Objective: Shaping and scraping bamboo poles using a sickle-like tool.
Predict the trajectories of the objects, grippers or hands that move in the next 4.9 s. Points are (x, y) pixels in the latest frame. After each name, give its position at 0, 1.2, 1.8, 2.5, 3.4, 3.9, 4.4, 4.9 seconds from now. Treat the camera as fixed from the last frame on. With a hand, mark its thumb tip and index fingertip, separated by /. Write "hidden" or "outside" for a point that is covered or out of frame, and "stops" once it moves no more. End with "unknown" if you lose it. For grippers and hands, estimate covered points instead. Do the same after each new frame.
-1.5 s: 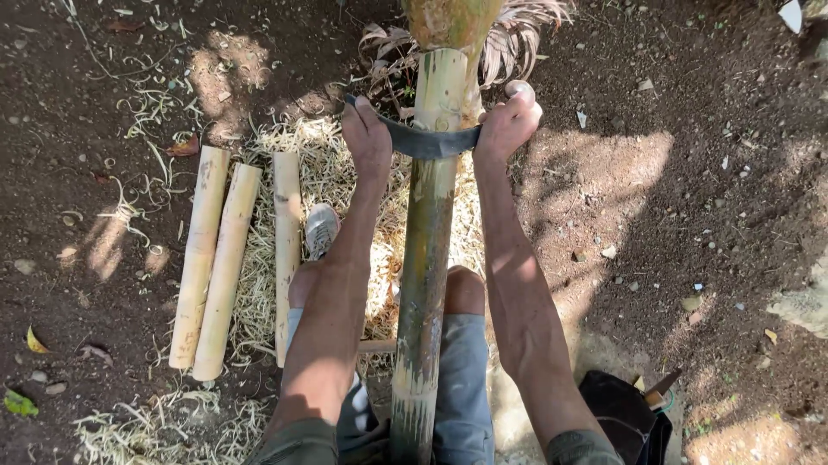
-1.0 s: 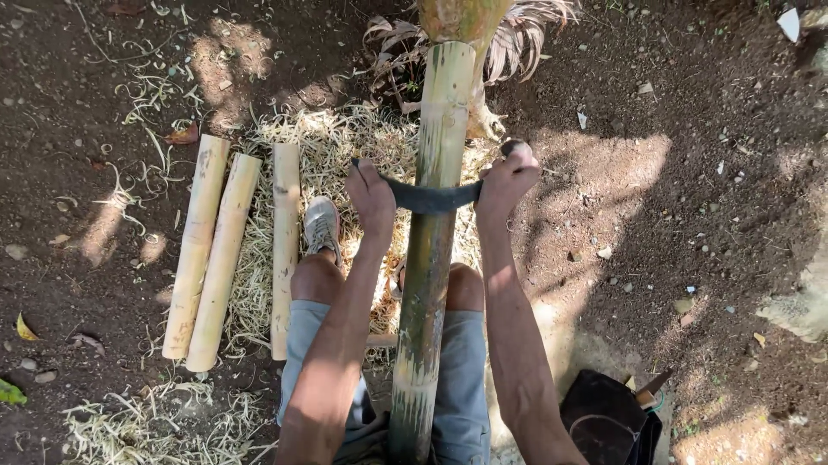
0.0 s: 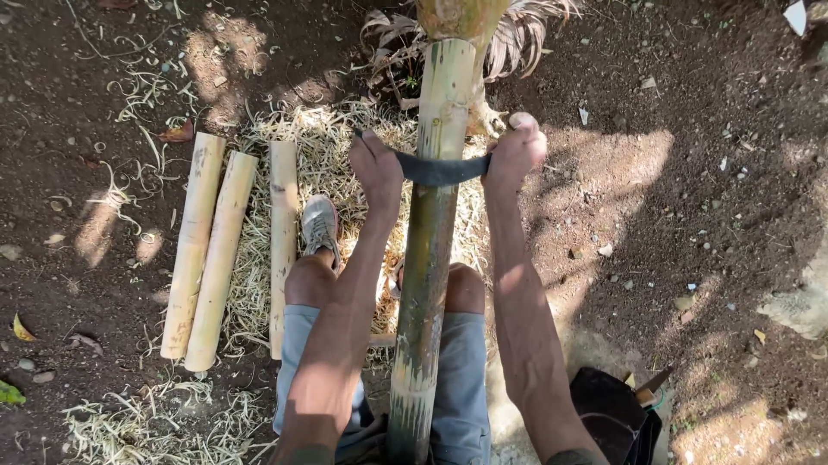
curved sickle knife: (442, 172) (452, 98) (440, 196) (439, 198) (437, 190) (440, 149) (436, 126) (442, 115)
left hand: (369, 131)/(385, 145) (380, 34)/(395, 49) (368, 156)/(380, 172) (363, 156)/(379, 163) (359, 156)/(376, 168) (366, 115)/(379, 122) (359, 85)/(377, 96) (363, 56)/(376, 68)
right hand: (521, 124)/(513, 121) (535, 56)/(544, 53) (523, 146)/(519, 141) (526, 148)/(520, 146) (518, 130)/(514, 127) (528, 92)/(520, 91) (535, 62)/(524, 60) (544, 70)/(535, 66)

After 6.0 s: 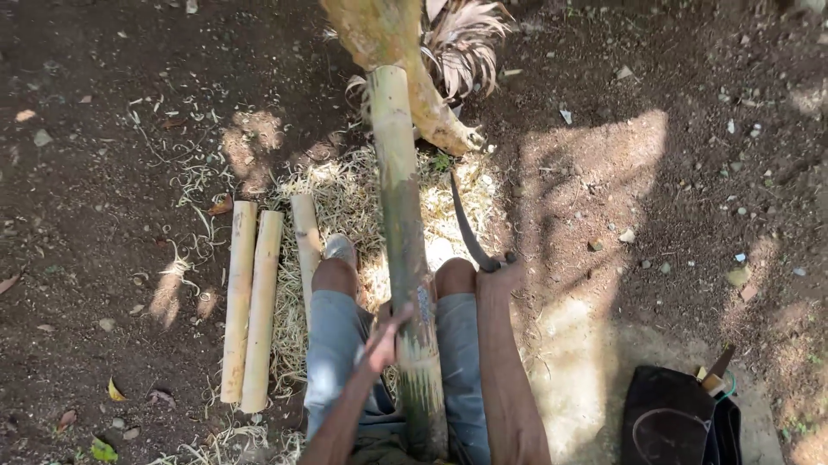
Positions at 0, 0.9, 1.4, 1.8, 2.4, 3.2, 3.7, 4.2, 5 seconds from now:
curved sickle knife: (474, 245) (440, 225) (423, 210) (421, 194) (417, 152) (413, 185) (419, 147) (418, 189) (420, 170)
partly scraped green bamboo pole: (408, 258) (426, 256) stops
left hand: (411, 299)/(417, 288) (394, 267)/(388, 259) (350, 182)/(361, 189) (343, 166)/(360, 175) (346, 121)/(352, 125) (340, 158)/(358, 168) (347, 116)/(362, 126) (345, 158)/(361, 166) (349, 144)/(364, 150)
right hand: (522, 257)/(513, 254) (509, 195)/(502, 190) (486, 162)/(480, 161) (476, 152)/(472, 151) (477, 101)/(470, 106) (467, 142)/(464, 134) (474, 100)/(472, 100) (476, 143)/(471, 136) (488, 128)/(481, 130)

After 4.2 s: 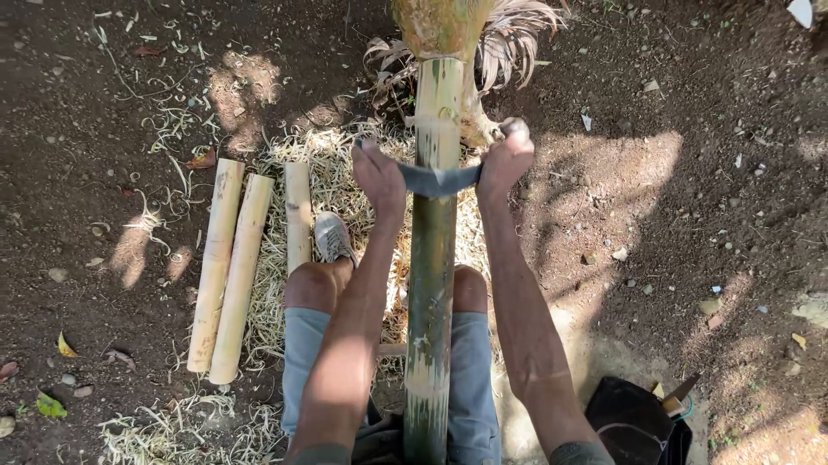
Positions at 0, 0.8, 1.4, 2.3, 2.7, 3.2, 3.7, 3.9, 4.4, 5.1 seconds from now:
curved sickle knife: (441, 182) (445, 160) (442, 201) (443, 215) (443, 190) (448, 139) (452, 126) (455, 156) (462, 191) (466, 189)
left hand: (366, 140)/(383, 150) (372, 124)/(388, 131) (370, 166)/(384, 175) (372, 180)/(386, 190) (369, 156)/(383, 166) (374, 100)/(387, 116) (375, 75)/(389, 86) (379, 114)/(395, 121) (390, 158)/(405, 167) (398, 154)/(411, 162)
right hand: (511, 139)/(506, 130) (524, 122)/(516, 122) (521, 153)/(515, 153) (521, 160)/(518, 156) (518, 141)/(513, 142) (527, 92)/(525, 92) (527, 84)/(530, 75) (534, 106)/(530, 101) (538, 147)/(538, 144) (547, 139)/(546, 136)

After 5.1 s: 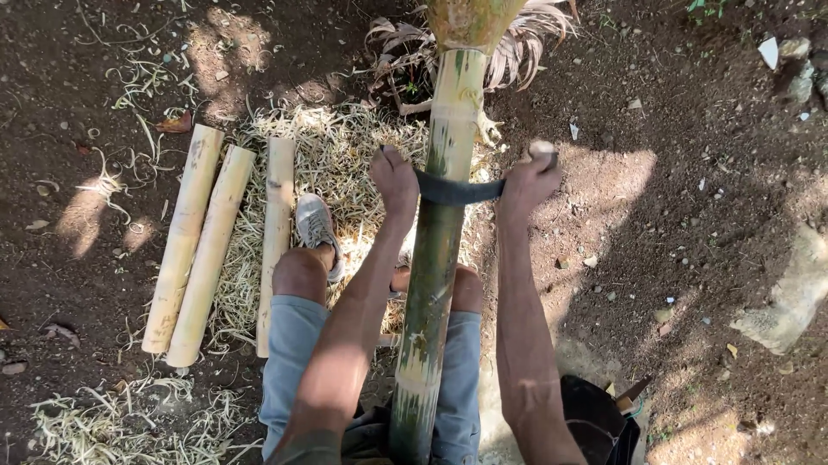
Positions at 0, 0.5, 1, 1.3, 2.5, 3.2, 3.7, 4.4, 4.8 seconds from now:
curved sickle knife: (457, 192) (450, 216) (453, 178) (458, 161) (459, 122) (456, 193) (460, 199) (470, 107) (469, 135)
left hand: (393, 150)/(405, 159) (380, 170)/(395, 181) (381, 130)/(394, 146) (388, 116)/(401, 132) (390, 55)/(403, 72) (391, 151)/(402, 162) (392, 157)/(405, 167) (399, 49)/(409, 67) (414, 56)/(421, 70)
right hand: (540, 153)/(538, 149) (533, 167)/(530, 162) (533, 137)/(530, 132) (539, 119)/(539, 117) (548, 87)/(537, 86) (538, 156)/(541, 152) (541, 159)/(541, 151) (557, 62)/(552, 55) (559, 101)/(543, 103)

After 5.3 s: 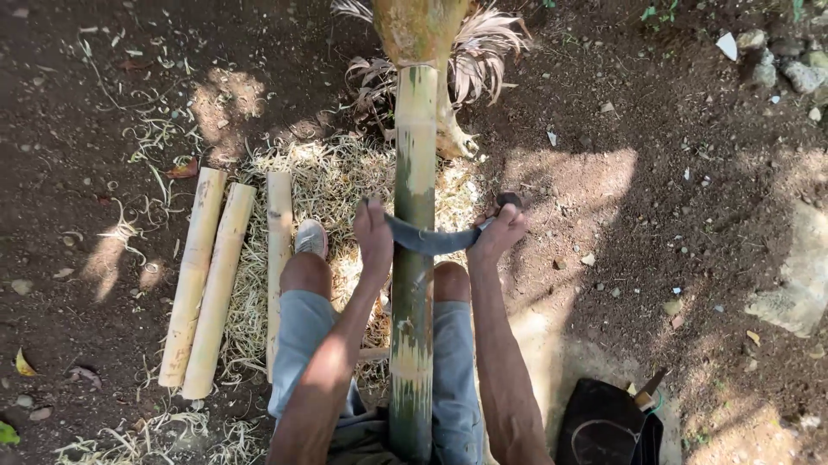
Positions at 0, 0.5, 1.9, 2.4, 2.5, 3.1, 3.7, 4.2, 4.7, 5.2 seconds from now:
curved sickle knife: (435, 243) (486, 210) (398, 293) (424, 318) (430, 296) (431, 216) (430, 203) (430, 165) (438, 193) (436, 199)
left hand: (371, 201)/(383, 210) (416, 358)/(426, 347) (405, 280)/(400, 285) (313, 255)/(324, 266) (295, 249)/(317, 254) (361, 172)/(377, 186) (366, 159)/(382, 172) (369, 135)/(382, 149) (375, 160)/(388, 174) (373, 162)/(387, 172)
right hand: (507, 206)/(500, 200) (518, 253)/(509, 248) (478, 297)/(476, 284) (507, 283)/(500, 273) (514, 265)/(509, 256) (504, 187)/(501, 183) (495, 167)/(488, 166) (487, 129)/(481, 132) (490, 155)/(487, 157) (490, 157)/(485, 158)

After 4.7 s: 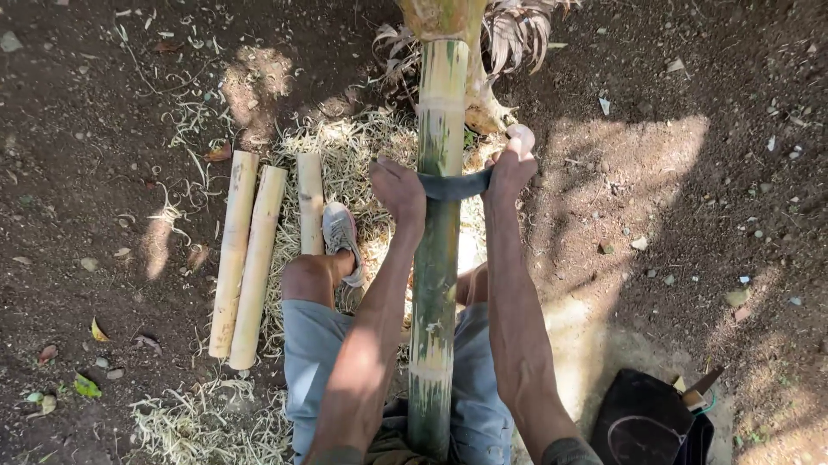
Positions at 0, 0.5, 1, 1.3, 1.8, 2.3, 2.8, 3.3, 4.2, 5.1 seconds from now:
curved sickle knife: (453, 187) (451, 193) (449, 189) (451, 192) (448, 222) (444, 197) (450, 176) (447, 233) (455, 184) (460, 166)
left hand: (383, 156)/(398, 170) (381, 157)/(397, 168) (382, 153)/(399, 163) (385, 160)/(401, 172) (384, 186)/(399, 194) (381, 171)/(395, 177) (385, 145)/(397, 158) (378, 202)/(393, 213) (395, 162)/(402, 166) (388, 128)/(402, 141)
right hand: (512, 143)/(509, 145) (512, 145)/(507, 145) (514, 142)/(506, 148) (509, 148)/(503, 150) (506, 170)/(499, 179) (513, 144)/(501, 152) (515, 136)/(509, 139) (513, 184)/(509, 184) (521, 134)/(514, 133) (525, 123)/(533, 127)

